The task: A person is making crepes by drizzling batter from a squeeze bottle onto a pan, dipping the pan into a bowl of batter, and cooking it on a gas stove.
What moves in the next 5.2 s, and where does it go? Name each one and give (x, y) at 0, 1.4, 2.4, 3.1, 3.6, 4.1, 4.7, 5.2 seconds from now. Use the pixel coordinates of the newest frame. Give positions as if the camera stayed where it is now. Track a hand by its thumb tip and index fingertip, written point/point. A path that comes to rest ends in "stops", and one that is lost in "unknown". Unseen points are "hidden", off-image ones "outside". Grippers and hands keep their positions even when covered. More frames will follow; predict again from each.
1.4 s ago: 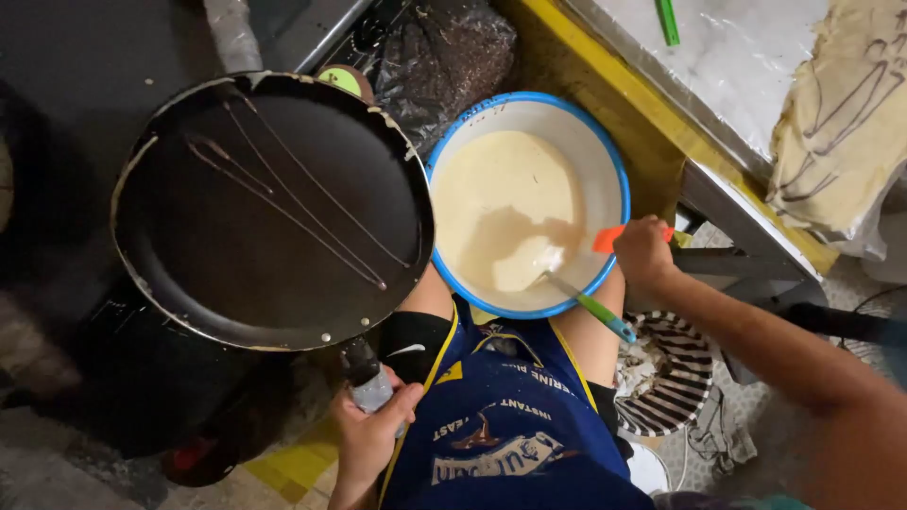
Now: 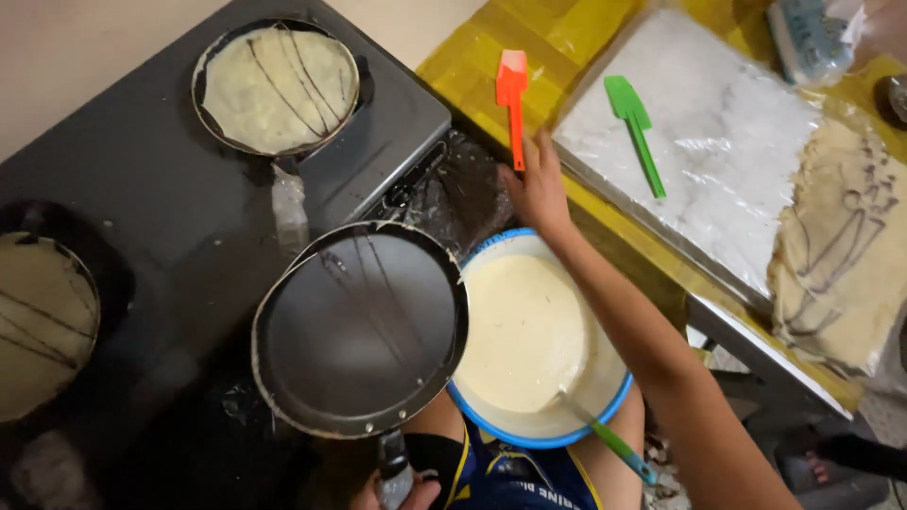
black crepe pan with wrapped handle: (361, 329) (510, 344) (501, 308) (568, 370) (581, 364) (540, 342) (559, 376) (545, 339)
ladle with green handle: (595, 425) (646, 400) (621, 353) (638, 383) (695, 399) (684, 370) (589, 421) (595, 428)
left hand: (423, 482)/(388, 476) (461, 422)/(428, 419) (471, 401)/(477, 424) (529, 414)/(505, 432) (528, 463)/(513, 473) (488, 429)/(467, 417) (458, 432)/(451, 432) (504, 441)/(505, 444)
right hand: (500, 169)/(523, 130) (721, 434)/(712, 418) (692, 407)/(688, 375) (690, 446)/(698, 409) (746, 473)/(751, 436) (720, 439)/(731, 411) (617, 453)/(610, 429) (343, 313)/(349, 345)

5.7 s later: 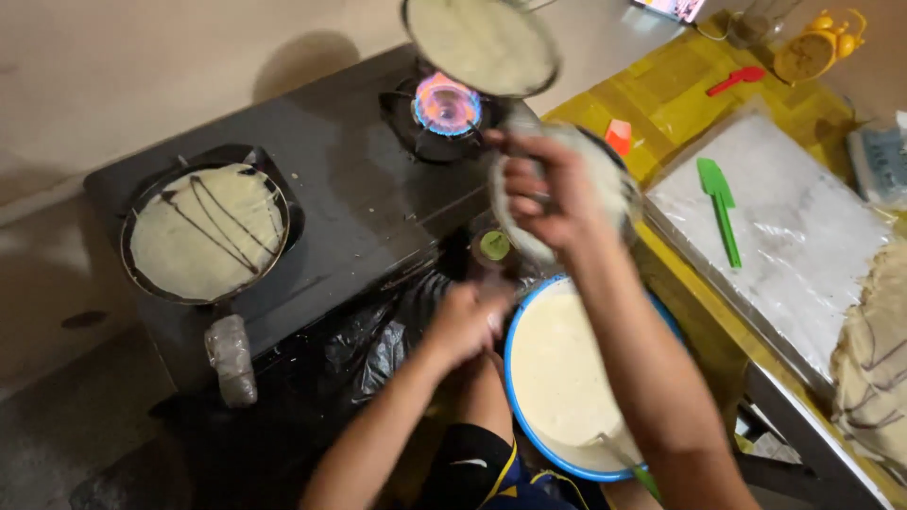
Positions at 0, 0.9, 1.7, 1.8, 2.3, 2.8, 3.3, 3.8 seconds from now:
black crepe pan with wrapped handle: (574, 184) (445, 117) stops
black crepe pan with wrapped handle: (479, 40) outside (903, 362) outside (828, 238) (404, 256) (455, 322) (609, 369)
squeeze bottle with green cap: (493, 258) (493, 258) (493, 258) (493, 258) (493, 258) (493, 258) (587, 311) (670, 445)
right hand: (515, 143)/(493, 137) (852, 494)/(867, 493) (895, 485)/outside (904, 487)/outside (803, 386)/(812, 378) (500, 311)/(527, 293) (571, 322)/(594, 265) (678, 492)/(668, 417)

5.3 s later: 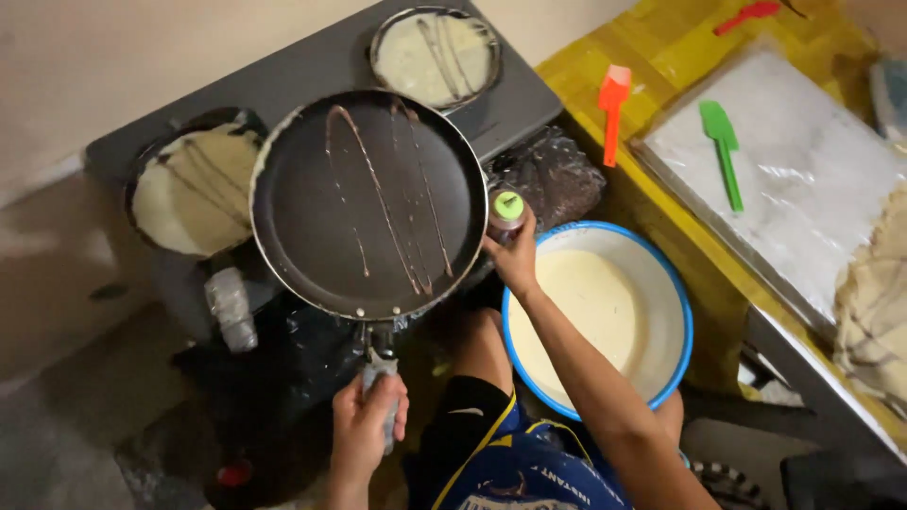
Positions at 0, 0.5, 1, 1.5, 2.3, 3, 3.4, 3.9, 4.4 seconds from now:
black crepe pan with wrapped handle: (370, 204) (599, 270) (610, 299) (581, 312) (614, 299) (603, 270) (649, 342) (673, 349) (650, 344)
ladle with green handle: (642, 418) (642, 418) (642, 418) (654, 375) (688, 359) (708, 350) (712, 357) (756, 384) (753, 380)
left hand: (391, 377)/(398, 399) (513, 408)/(503, 433) (531, 389)/(506, 417) (502, 377)/(469, 386) (541, 337)/(528, 361) (558, 367)/(556, 387) (580, 358)/(557, 380) (572, 403)/(549, 416) (555, 396)/(537, 409)
right hand: (476, 235)/(518, 200) (830, 376)/(818, 382) (721, 431)/(727, 441) (685, 405)/(684, 408) (736, 425)/(735, 389) (775, 430)/(763, 396) (748, 434)/(755, 392) (780, 475)/(796, 436) (778, 460)/(789, 428)

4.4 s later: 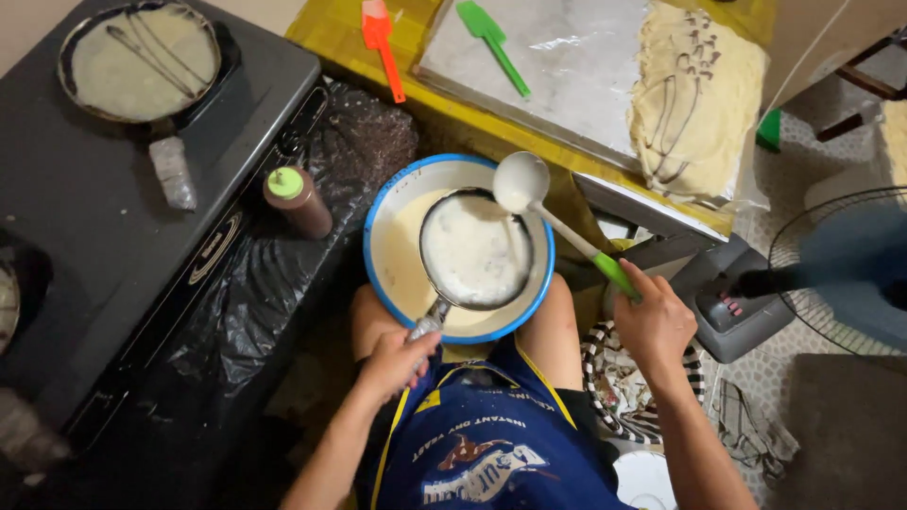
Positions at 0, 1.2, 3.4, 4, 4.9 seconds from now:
black crepe pan with wrapped handle: (476, 249) (410, 260) hidden outside outside
black crepe pan with wrapped handle: (7, 305) (7, 305) (663, 81) (173, 338) (501, 273)
ladle with green handle: (574, 238) hidden (538, 318) stops
squeeze bottle with green cap: (299, 201) (299, 201) (299, 201) (299, 201) (533, 319)
left hand: (437, 334)/(430, 354) (402, 349)/(383, 341) (392, 326)/(372, 316) (301, 434)/(293, 430) (465, 366)/(459, 385)
right hand: (626, 292)/(623, 262) (335, 353)/(340, 335) (681, 204)/(699, 170) (333, 270)/(360, 230) (528, 337)/(546, 298)

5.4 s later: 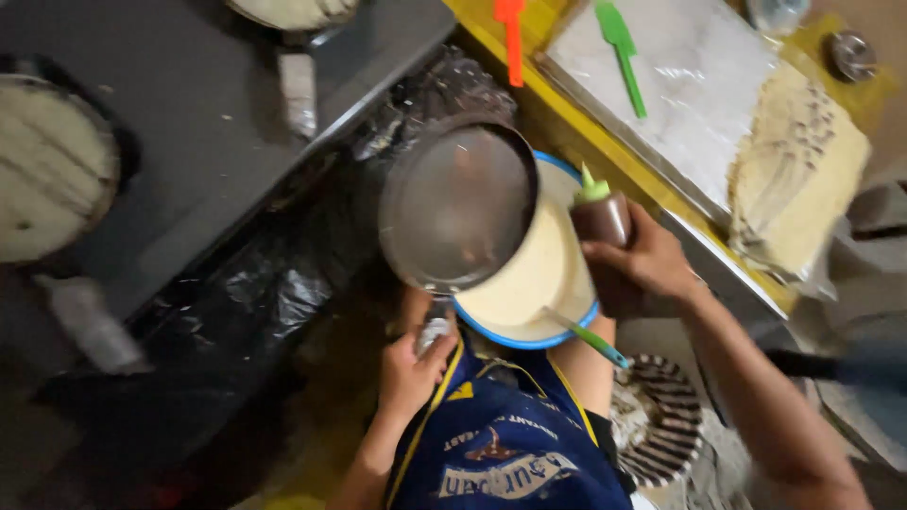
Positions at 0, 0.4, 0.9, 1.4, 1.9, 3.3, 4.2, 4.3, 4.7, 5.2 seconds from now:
black crepe pan with wrapped handle: (459, 203) (217, 159) (394, 121) (488, 177) (504, 216) (493, 213) (554, 260) (560, 271) (569, 261) (525, 251)
ladle with green handle: (581, 333) (574, 328) (567, 322) (603, 293) (625, 306) (626, 251) (633, 277) (625, 280) (666, 289) (651, 293)
squeeze bottle with green cap: (602, 234) (389, 167) stops
left hand: (453, 337)/(441, 353) (333, 313)/(290, 322) (427, 294)/(383, 290) (452, 319)/(423, 319) (453, 303)/(423, 311) (458, 282)/(456, 306) (519, 305)/(499, 324) (522, 320)/(501, 333) (517, 343)/(499, 355) (486, 326)/(471, 339)
right hand: (574, 250)/(607, 205) (369, 194)/(407, 142) (581, 344)/(582, 332) (637, 325)/(639, 319) (666, 346)/(670, 324) (645, 313)/(659, 278) (647, 335)/(658, 310) (641, 338)/(651, 313) (685, 353)/(696, 329) (669, 351)/(681, 331)

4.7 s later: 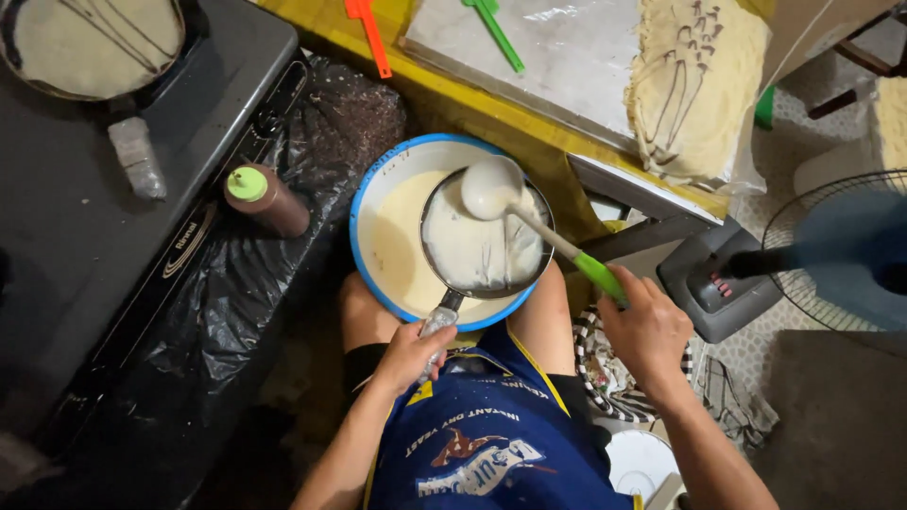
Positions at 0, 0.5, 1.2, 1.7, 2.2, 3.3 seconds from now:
black crepe pan with wrapped handle: (486, 234) (441, 236) (442, 233) (434, 231) (434, 221) (454, 221)
left hand: (456, 327)/(445, 344) (422, 320)/(413, 336) (418, 325)/(400, 334) (415, 324)/(408, 340) (414, 320)/(394, 329) (430, 319)/(424, 324)
right hand: (610, 292)/(613, 265) (605, 292)/(614, 269) (584, 290)/(592, 268) (596, 296)/(600, 259) (597, 285)/(602, 257) (307, 267)/(307, 252)

